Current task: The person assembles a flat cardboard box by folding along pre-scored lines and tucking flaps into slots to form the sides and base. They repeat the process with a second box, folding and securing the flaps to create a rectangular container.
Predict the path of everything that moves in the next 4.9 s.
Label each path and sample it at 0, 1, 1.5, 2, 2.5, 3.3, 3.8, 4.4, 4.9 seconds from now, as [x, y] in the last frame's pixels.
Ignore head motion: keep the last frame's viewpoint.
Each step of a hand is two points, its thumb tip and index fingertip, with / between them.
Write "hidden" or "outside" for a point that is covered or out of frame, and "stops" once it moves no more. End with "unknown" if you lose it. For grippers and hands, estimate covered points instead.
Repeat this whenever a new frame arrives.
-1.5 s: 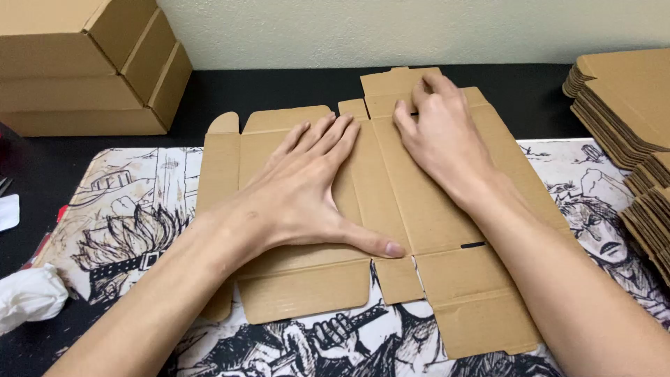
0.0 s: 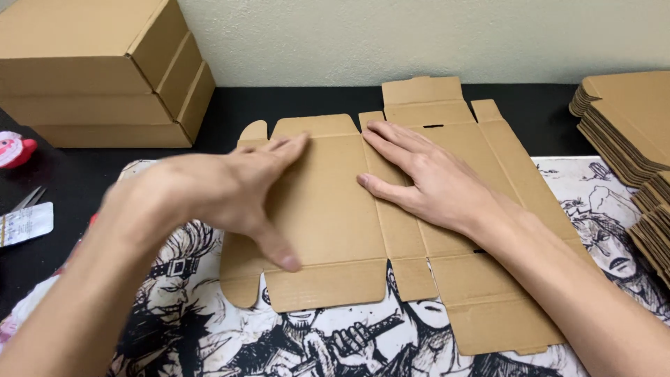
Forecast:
flat brown cardboard box blank: [396, 209] [395, 203] [426, 188] [399, 166] [371, 221] [360, 223] [358, 226] [363, 225] [357, 224]
left hand: [292, 274]/[300, 132] [248, 272]/[272, 133] [252, 198]/[268, 109] outside [407, 217]/[399, 160] [409, 161]/[388, 159] [411, 156]/[398, 147] [440, 177]/[426, 140] [440, 180]/[430, 138]
right hand: [364, 181]/[363, 133] [558, 135]/[493, 119] [638, 102]/[597, 108] [582, 68]/[579, 67] [456, 154]/[462, 138] [437, 124]/[457, 144] [412, 125]/[423, 132] [448, 152]/[467, 152] [479, 210]/[455, 163]

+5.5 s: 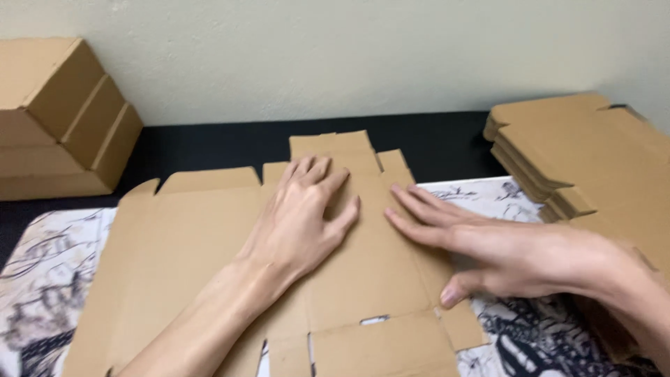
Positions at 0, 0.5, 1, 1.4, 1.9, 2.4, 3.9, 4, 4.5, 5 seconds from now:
flat brown cardboard box blank: [293, 262] [300, 251] [301, 244] [300, 242] [301, 242] [300, 243] [335, 248] [346, 251] [368, 249] [369, 244]
left hand: [356, 197]/[340, 199] [374, 312]/[328, 173] [363, 308]/[334, 168] [368, 305]/[338, 171] [363, 309]/[339, 169] [366, 306]/[341, 173] [400, 306]/[367, 178] [413, 314]/[378, 179] [429, 287]/[379, 202] [420, 294]/[372, 201]
right hand: [442, 301]/[389, 214] [455, 273]/[404, 199] [467, 281]/[408, 194] [437, 283]/[397, 191] [444, 282]/[402, 193] [449, 335]/[389, 202] [431, 264]/[389, 190] [409, 205]/[389, 166] [388, 159]/[391, 148] [404, 146]/[425, 165]

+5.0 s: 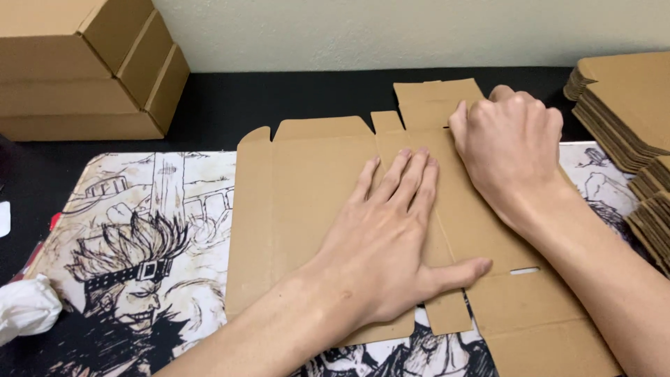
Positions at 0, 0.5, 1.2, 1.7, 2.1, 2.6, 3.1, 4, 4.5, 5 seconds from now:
flat brown cardboard box blank: [421, 209] [421, 209] [422, 209] [422, 210] [422, 209] [421, 208] [439, 198] [448, 195] [448, 189] [447, 188]
left hand: [489, 264]/[433, 161] [491, 256]/[436, 163] [475, 243]/[432, 170] [471, 240]/[435, 170] [473, 245]/[432, 174] [454, 287]/[438, 171] [461, 289]/[419, 141] [418, 238]/[371, 127] [359, 158]/[350, 135] [356, 156]/[311, 153]
right hand: [466, 105]/[488, 128] [443, 114]/[457, 118] [419, 110]/[431, 116] [410, 118]/[409, 118] [400, 114]/[420, 140] [388, 125]/[399, 144] [405, 118]/[422, 138] [376, 133]/[391, 141] [356, 132]/[382, 146] [344, 130]/[371, 136]

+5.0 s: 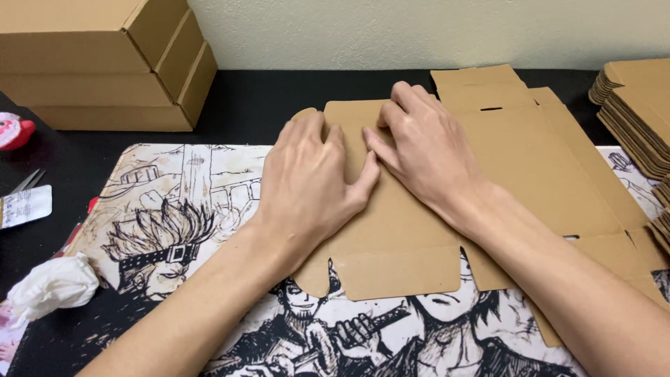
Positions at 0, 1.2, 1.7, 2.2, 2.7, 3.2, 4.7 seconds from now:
flat brown cardboard box blank: [466, 186] [468, 182] [466, 181] [469, 183] [453, 176] [408, 188] [371, 172]
left hand: [376, 153]/[332, 149] [323, 133]/[317, 150] [330, 146]/[329, 132] [328, 161]/[329, 124] [315, 138]/[323, 128] [355, 150]/[351, 118] [428, 217]/[370, 125]
right hand: [364, 128]/[391, 134] [331, 234]/[326, 143] [322, 262]/[327, 145] [301, 263]/[326, 135] [431, 232]/[394, 158] [374, 239]/[348, 179] [468, 264]/[472, 138]

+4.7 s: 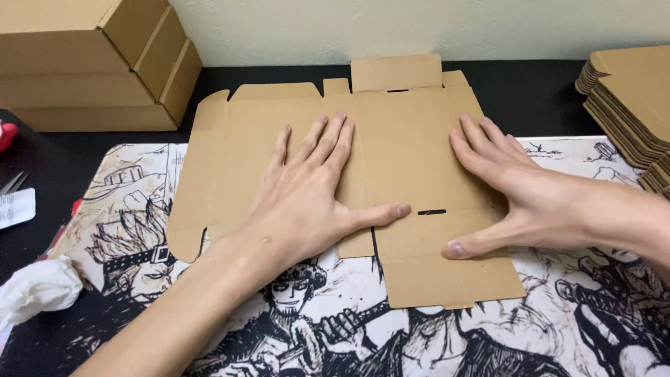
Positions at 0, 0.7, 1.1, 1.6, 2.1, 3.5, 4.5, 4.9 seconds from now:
flat brown cardboard box blank: [351, 168] [350, 166] [352, 167] [363, 158] outside outside [389, 10] [391, 21]
left hand: [406, 211]/[349, 121] [402, 213]/[349, 121] [401, 210]/[350, 122] [389, 109]/[365, 83] [493, 204]/[492, 193] [337, 150]/[334, 157] [356, 172]/[385, 199] [365, 172]/[384, 203]
right hand: [449, 257]/[452, 131] [435, 216]/[455, 123] [489, 140]/[476, 108] [543, 126]/[494, 89] outside [505, 118]/[494, 125] [530, 102]/[506, 95] [540, 93]/[507, 91]

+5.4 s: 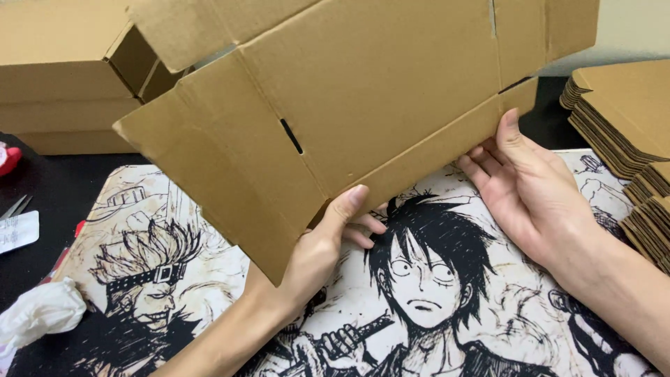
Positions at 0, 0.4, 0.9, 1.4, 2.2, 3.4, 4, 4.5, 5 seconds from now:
flat brown cardboard box blank: [351, 47] [347, 53] [363, 55] [378, 39] [438, 37] [322, 21] [288, 46] [254, 47] [279, 52]
left hand: [357, 192]/[383, 209] [369, 197]/[391, 218] [386, 211]/[395, 244] [389, 212]/[368, 249] [399, 220]/[390, 231] [343, 108]/[338, 80] [368, 128]/[357, 112] [359, 111]/[359, 90] [381, 123]/[354, 87]
right hand: [510, 112]/[489, 110] [504, 116]/[495, 106] [514, 111]/[501, 101] [518, 105]/[507, 95] [485, 140]/[478, 132] [485, 140]/[467, 119] [481, 140]/[462, 120] [517, 114]/[477, 104] [478, 152]/[452, 138]

